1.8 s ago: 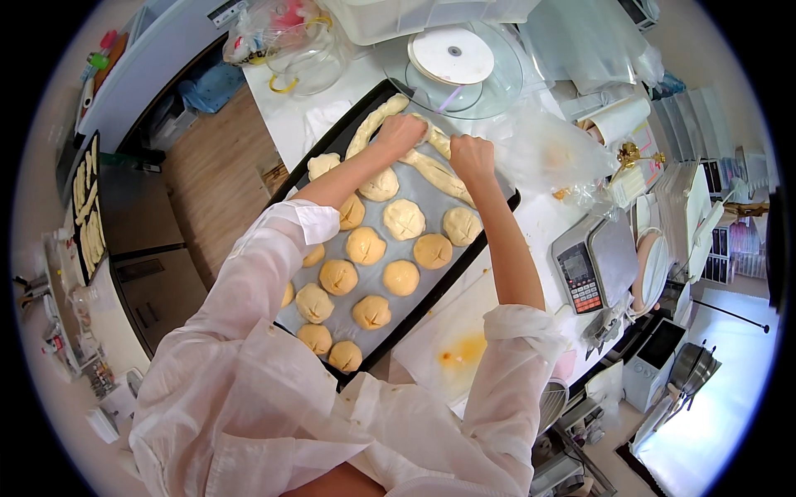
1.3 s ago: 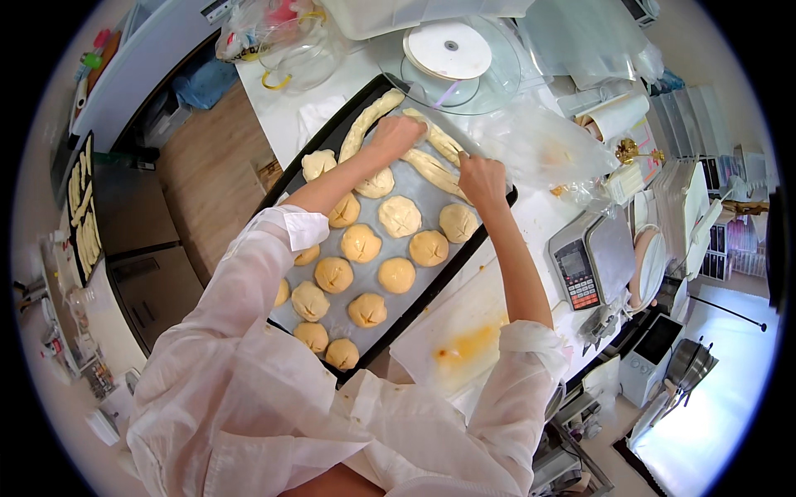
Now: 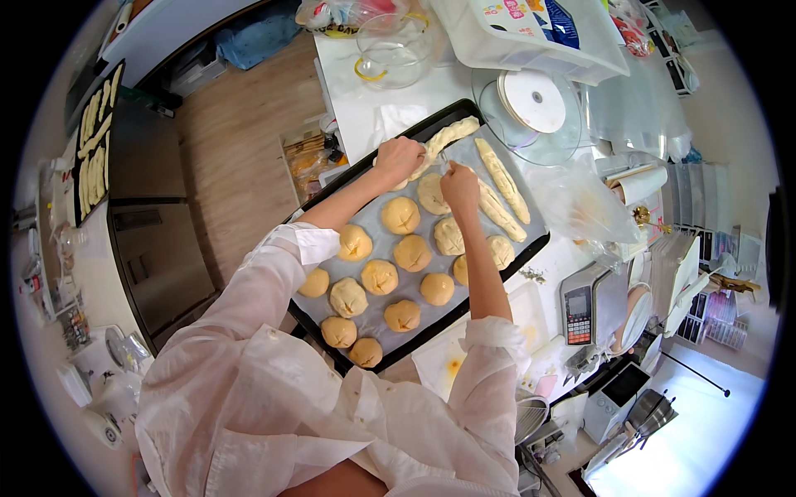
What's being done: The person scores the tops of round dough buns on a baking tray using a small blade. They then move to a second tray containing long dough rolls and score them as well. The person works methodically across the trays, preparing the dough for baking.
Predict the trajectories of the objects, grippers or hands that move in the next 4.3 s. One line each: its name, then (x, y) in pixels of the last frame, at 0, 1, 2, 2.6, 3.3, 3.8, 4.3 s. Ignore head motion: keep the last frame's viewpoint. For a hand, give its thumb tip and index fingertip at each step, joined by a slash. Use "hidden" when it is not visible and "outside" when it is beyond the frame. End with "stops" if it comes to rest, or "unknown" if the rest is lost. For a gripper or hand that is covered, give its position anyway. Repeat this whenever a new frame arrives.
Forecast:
small scoring blade: (444, 159) (426, 171) (392, 263) (365, 241) (336, 217) (360, 207) (379, 257)
crumpled white tissue: (420, 150) (427, 138) (349, 153) (281, 249) (281, 246) (278, 246) (269, 262)
left hand: (418, 157)/(416, 159) (425, 144)/(418, 135) (352, 155)/(348, 147) (283, 258)/(280, 255) (283, 253)/(281, 252) (281, 252)/(279, 251) (269, 267)/(268, 261)
right hand: (453, 171)/(454, 162) (425, 187)/(427, 182) (394, 275)/(395, 255) (314, 245)/(313, 243) (356, 222)/(349, 215) (373, 213)/(370, 208) (390, 270)/(377, 252)

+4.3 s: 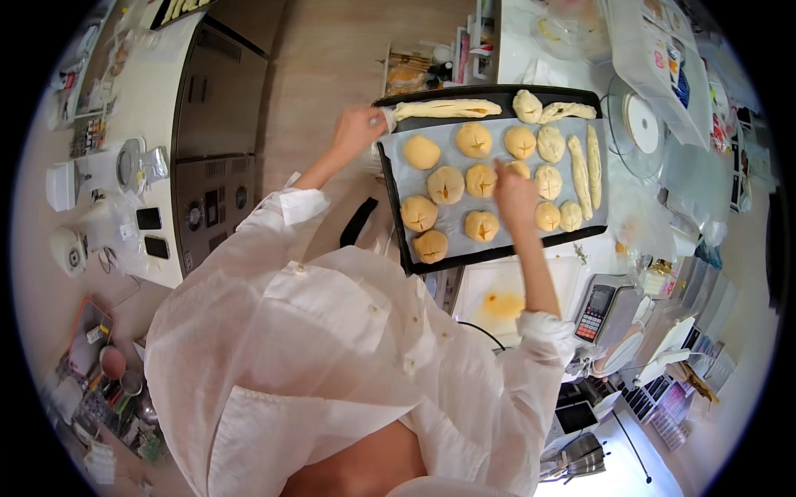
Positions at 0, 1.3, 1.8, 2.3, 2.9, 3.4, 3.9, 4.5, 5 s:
small scoring blade: (496, 163) (420, 162) (481, 187) (495, 242) (485, 263) (519, 245) (514, 230) (519, 221) (525, 235)
crumpled white tissue: (386, 119) (405, 142) (403, 141) (402, 163) (412, 179) (442, 184) (506, 204) stops
left hand: (386, 123)/(384, 119) (407, 142)/(406, 138) (409, 145)/(407, 141) (404, 163)/(400, 156) (407, 159)/(419, 162) (441, 184)/(443, 179) (508, 205)/(506, 201) (496, 210)/(496, 208) (498, 205)/(498, 204)
right hand: (500, 178)/(495, 159) (428, 178)/(428, 172) (480, 212)/(480, 191) (492, 263)/(496, 255) (480, 282)/(487, 272) (512, 261)/(517, 256) (510, 241)/(507, 240) (519, 237)/(520, 230) (518, 255)/(524, 244)

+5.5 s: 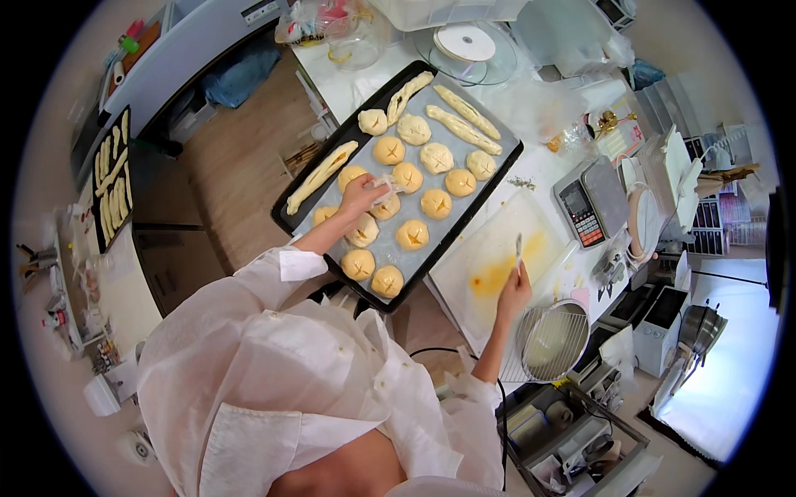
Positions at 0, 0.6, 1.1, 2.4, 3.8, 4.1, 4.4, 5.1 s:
small scoring blade: (519, 248) (353, 140) (136, 148) hidden (127, 176) (131, 169) (132, 166) (119, 187)
crumpled white tissue: (386, 188) (231, 162) (137, 241) (135, 242) (141, 223) (142, 224) (135, 218) (126, 235)
left hand: (388, 186)/(382, 187) (224, 161)/(230, 154) (131, 241)/(135, 242) (137, 221)/(134, 223) (146, 204)/(143, 208) (146, 204)/(144, 210) (139, 194)/(138, 204) (129, 218)/(128, 223)
right hand: (513, 270)/(520, 263) (344, 152)/(360, 138) (141, 136)/(138, 137) (125, 182)/(123, 186) (127, 169)/(127, 172) (131, 163)/(132, 166) (132, 158)/(130, 164) (118, 183)/(118, 183)

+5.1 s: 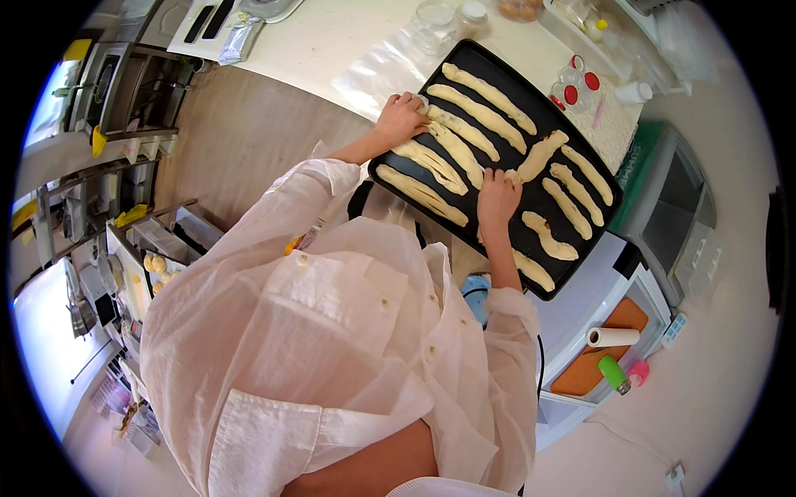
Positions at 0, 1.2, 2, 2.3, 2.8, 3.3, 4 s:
small scoring blade: (480, 170) (468, 126) (506, 163) (508, 137) (527, 142) (467, 108) (501, 136)
crumpled white tissue: (419, 103) (428, 90) (426, 89) (439, 79) (454, 79) (420, 65) (468, 82)
left hand: (426, 132)/(428, 122) (435, 118)/(439, 108) (438, 115)/(439, 104) (451, 105)/(452, 96) (462, 106)/(465, 97) (432, 92)/(436, 83) (472, 109)/(472, 101)
right hand: (489, 177)/(489, 176) (481, 140)/(481, 135) (521, 179)/(520, 168) (519, 151)/(518, 142) (536, 154)/(537, 149) (478, 118)/(477, 111) (511, 150)/(511, 140)

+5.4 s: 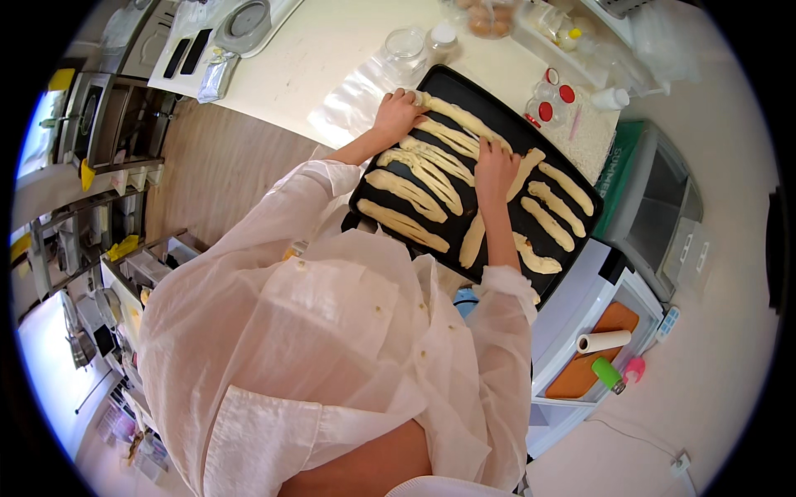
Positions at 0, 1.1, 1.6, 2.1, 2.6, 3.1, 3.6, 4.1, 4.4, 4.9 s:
small scoring blade: (478, 137) (505, 144) (520, 155) (529, 177) (513, 189) (507, 206) (490, 224) (473, 247) (469, 263) (523, 303)
crumpled white tissue: (413, 97) (449, 95) (461, 115) (521, 136) (515, 128) (513, 147) (493, 170) (493, 186) (491, 194) (487, 235)
left hand: (425, 119)/(426, 109) (454, 118)/(456, 113) (466, 136)/(467, 130) (514, 161)/(521, 157) (511, 152)/(514, 146) (501, 174)/(509, 165) (475, 197)/(483, 194) (479, 210)/(483, 203) (472, 226)/(479, 214) (471, 261)/(481, 252)
right hand: (488, 148)/(486, 140) (514, 153)/(512, 147) (527, 183)/(529, 169) (528, 189)/(528, 190) (506, 203)/(508, 202) (501, 224)/(508, 218) (486, 240)/(491, 231) (467, 262)/(474, 253) (465, 281)/(471, 269) (530, 316)/(531, 306)

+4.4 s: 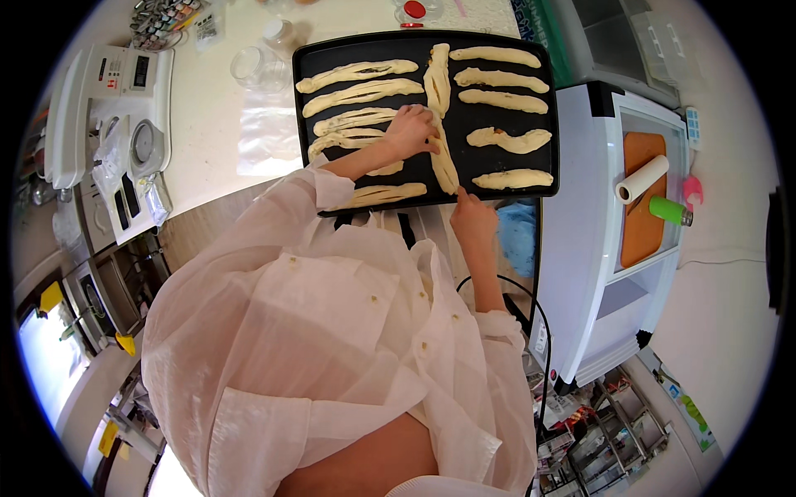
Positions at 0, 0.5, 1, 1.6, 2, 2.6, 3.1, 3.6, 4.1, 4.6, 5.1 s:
small scoring blade: (456, 188) (537, 191) (519, 173) (554, 178) (551, 178) (525, 138) (539, 144) (524, 101) (540, 97) (551, 109) (543, 98)
crumpled white tissue: (429, 114) (453, 152) (455, 165) (474, 163) (487, 158) (449, 126) (449, 129) (441, 94) (443, 85) (467, 83) (478, 89)
left hand: (435, 154)/(434, 139) (457, 185)/(460, 171) (473, 187)/(470, 177) (496, 184)/(490, 172) (510, 181)/(502, 167) (474, 146)/(466, 131) (474, 149)/(467, 135) (466, 110)/(457, 97) (463, 102)/(458, 94) (484, 103)/(482, 95) (495, 109)/(494, 102)
right hand: (465, 207)/(463, 192) (552, 199)/(546, 189) (532, 179)/(524, 172) (568, 182)/(563, 174) (564, 185)/(556, 175) (536, 143)/(527, 134) (551, 152)/(543, 143) (535, 107)/(528, 100) (553, 104)/(545, 97) (563, 113)/(558, 105) (557, 105)/(551, 98)

